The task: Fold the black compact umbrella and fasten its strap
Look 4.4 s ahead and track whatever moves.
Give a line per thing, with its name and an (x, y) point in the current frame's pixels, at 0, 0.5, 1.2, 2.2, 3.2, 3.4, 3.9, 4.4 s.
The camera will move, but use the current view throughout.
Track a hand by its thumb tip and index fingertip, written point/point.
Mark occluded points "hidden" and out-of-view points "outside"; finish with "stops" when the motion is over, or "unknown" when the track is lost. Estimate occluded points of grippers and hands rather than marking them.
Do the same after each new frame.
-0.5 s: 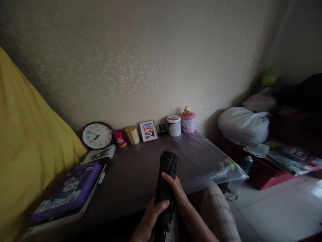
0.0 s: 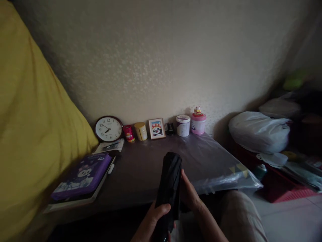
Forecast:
black compact umbrella: (168, 194) (164, 192) (164, 187) (163, 184) (160, 184) (162, 185) stops
left hand: (166, 202)/(170, 202) (162, 201)/(166, 200) (164, 196)/(164, 194) (168, 189)/(162, 184) (160, 189)/(160, 188) (162, 190)/(158, 184) (166, 197)/(157, 183) (168, 197)/(159, 181)
right hand: (180, 170)/(169, 175) (171, 197)/(168, 202) (172, 192)/(171, 195) (173, 185)/(171, 187) (180, 185)/(178, 190) (178, 185)/(175, 189) (171, 188)/(166, 191) (168, 188)/(166, 186)

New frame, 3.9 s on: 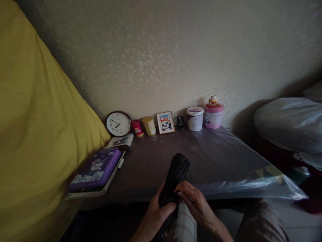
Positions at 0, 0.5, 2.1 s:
right hand: (179, 193)/(174, 195) (176, 191)/(173, 189) (196, 159)/(193, 160)

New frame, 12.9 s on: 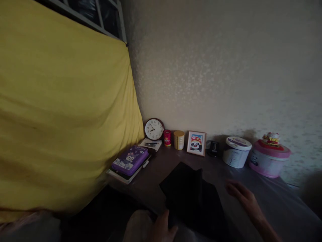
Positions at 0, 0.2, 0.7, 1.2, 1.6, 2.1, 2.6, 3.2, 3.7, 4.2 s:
left hand: (176, 228)/(169, 210) (174, 230)/(167, 211) (171, 231)/(169, 212) unknown
right hand: (228, 186)/(225, 182) (198, 165)/(194, 160) (193, 174)/(190, 173) (199, 174)/(197, 174) (198, 177)/(195, 175) (191, 170)/(193, 174) (187, 172)/(190, 174) (184, 174)/(183, 175) (189, 171)/(190, 175) (210, 189)/(215, 199)

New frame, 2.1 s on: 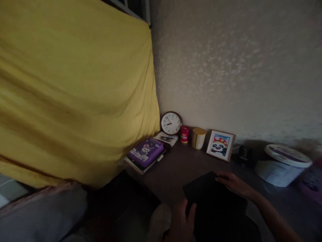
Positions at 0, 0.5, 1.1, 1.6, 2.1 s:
black compact umbrella: (217, 209) (212, 211) (213, 216) (216, 220) (217, 223)
left hand: (192, 204)/(190, 200) (183, 199)/(186, 190) (186, 209)/(189, 202) (184, 211)/(188, 204) unknown
right hand: (214, 178)/(214, 181) (207, 177)/(209, 180) (203, 180)/(201, 180) (209, 178)/(209, 182) (242, 210)/(246, 223)

